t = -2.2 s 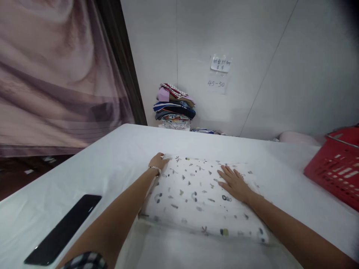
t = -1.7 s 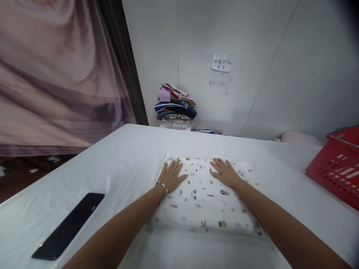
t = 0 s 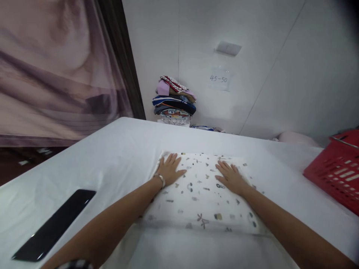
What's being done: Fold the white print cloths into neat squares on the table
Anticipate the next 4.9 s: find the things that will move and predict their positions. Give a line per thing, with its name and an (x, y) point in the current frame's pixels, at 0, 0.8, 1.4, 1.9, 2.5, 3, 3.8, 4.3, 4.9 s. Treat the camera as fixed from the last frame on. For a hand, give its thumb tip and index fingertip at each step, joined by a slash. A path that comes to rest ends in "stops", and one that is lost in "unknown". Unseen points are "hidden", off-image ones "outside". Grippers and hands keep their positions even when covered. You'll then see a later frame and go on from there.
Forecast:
white printed cloth: (203, 187) (203, 187) (203, 188) (204, 189) (193, 209) stops
left hand: (187, 171)/(184, 159) (170, 193)/(169, 177) (147, 208)/(138, 194) (145, 209)/(141, 196) (124, 196)/(125, 188) outside/(255, 247) (252, 214)/(246, 212) (250, 206)/(244, 208) (249, 204)/(245, 207)
right hand: (218, 174)/(216, 162) (242, 190)/(240, 179) (280, 224)/(277, 207) (274, 229)/(273, 204) outside/(261, 258) (262, 215)/(260, 206) (257, 215)/(256, 213) (257, 224)/(251, 221) (256, 222)/(258, 226)

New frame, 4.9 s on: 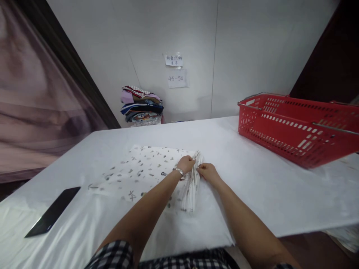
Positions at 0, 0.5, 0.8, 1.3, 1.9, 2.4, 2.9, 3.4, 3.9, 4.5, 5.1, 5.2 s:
left hand: (195, 161)/(193, 164) (201, 164)/(195, 165) (203, 169)/(195, 164) (191, 166)/(191, 167) (192, 166)/(193, 167) (193, 167)/(194, 166) (198, 167)/(196, 165) (199, 164)/(197, 166) (198, 170)/(198, 168) (193, 168)/(197, 166) (199, 183)/(199, 164) (195, 181)/(197, 165)
right hand: (197, 170)/(200, 171) (202, 169)/(199, 168) (203, 166)/(200, 166) (202, 164)/(200, 162) (201, 162)/(202, 166) (201, 157)/(202, 160) (202, 155)/(203, 158) (203, 154)/(203, 158) (200, 158)/(203, 162) (199, 166)/(200, 166) (198, 166)/(198, 165) (196, 168)/(197, 167)

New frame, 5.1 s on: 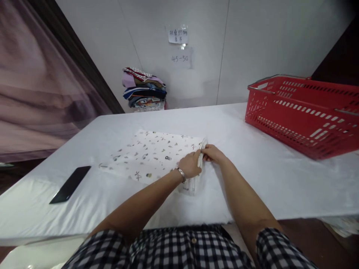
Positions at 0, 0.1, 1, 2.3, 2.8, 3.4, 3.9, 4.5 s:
left hand: (200, 168)/(200, 151) (196, 166)/(198, 151) (175, 174)/(174, 164) (192, 167)/(193, 163) (188, 162)/(188, 161) (189, 162)/(189, 161) (196, 160)/(193, 162) (185, 152)/(180, 145)
right hand: (200, 152)/(200, 151) (198, 154)/(198, 153) (195, 178)/(193, 179) (197, 185)/(192, 185) (197, 163)/(195, 166) (193, 163)/(197, 164) (199, 160)/(200, 158) (204, 150)/(203, 145)

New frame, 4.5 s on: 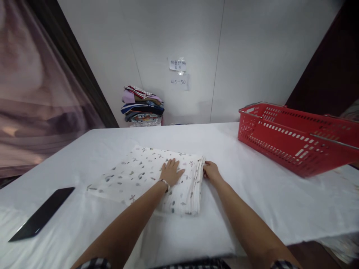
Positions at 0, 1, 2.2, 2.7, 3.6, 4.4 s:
white printed cloth: (154, 176) (154, 176) (160, 172) (162, 173) stops
left hand: (183, 170)/(178, 162) (201, 162)/(199, 156) (201, 162)/(197, 155) (197, 171)/(196, 163) (204, 189)/(202, 177) (208, 185)/(207, 190)
right hand: (203, 168)/(202, 163) (206, 160)/(207, 152) (206, 179)/(209, 162) (206, 185)/(213, 170) (216, 196)/(217, 178) (216, 197)/(219, 182)

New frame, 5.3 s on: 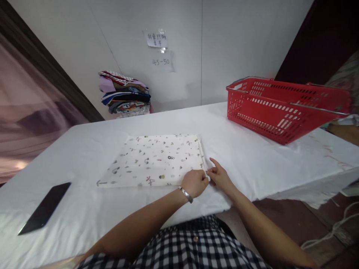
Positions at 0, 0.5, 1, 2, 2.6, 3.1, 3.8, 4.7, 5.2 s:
white printed cloth: (158, 158) (157, 159) (157, 159) (157, 161) (176, 162) (179, 162) (181, 163) (178, 164) (175, 161)
left hand: (205, 178)/(204, 183) (199, 165)/(200, 168) (201, 152)/(199, 157) (198, 165)/(197, 154) (129, 172)/(123, 168) (114, 173)/(115, 173) (114, 176)/(116, 179) (108, 179)/(112, 187) (107, 181)/(110, 187)
right hand: (208, 173)/(209, 159) (206, 172)/(209, 160) (205, 172)/(209, 159) (177, 153)/(179, 139) (195, 151)/(195, 144) (179, 146)/(182, 139) (137, 142)/(141, 140) (126, 150)/(130, 142) (123, 157)/(130, 147)

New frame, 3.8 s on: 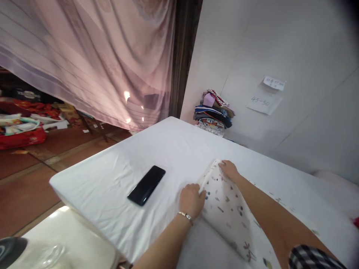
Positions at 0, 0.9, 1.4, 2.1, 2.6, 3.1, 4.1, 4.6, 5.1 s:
white printed cloth: (250, 220) (251, 223) (253, 217) (242, 207) (237, 203) (237, 202) (260, 221) (265, 225) (271, 229)
left hand: (204, 192)/(199, 194) (199, 192)/(192, 198) (196, 192)/(190, 196) (200, 188)/(193, 188) (201, 190)/(194, 193) (202, 184)/(196, 179) outside/(312, 260) (294, 253)/(280, 227) (295, 256)/(282, 235)
right hand: (220, 164)/(221, 162) (214, 168)/(216, 160) (210, 174)/(214, 166) (248, 191)/(254, 183) (255, 196)/(260, 188) (242, 203)/(245, 191) (329, 251)/(287, 228) (323, 249)/(303, 228) unknown

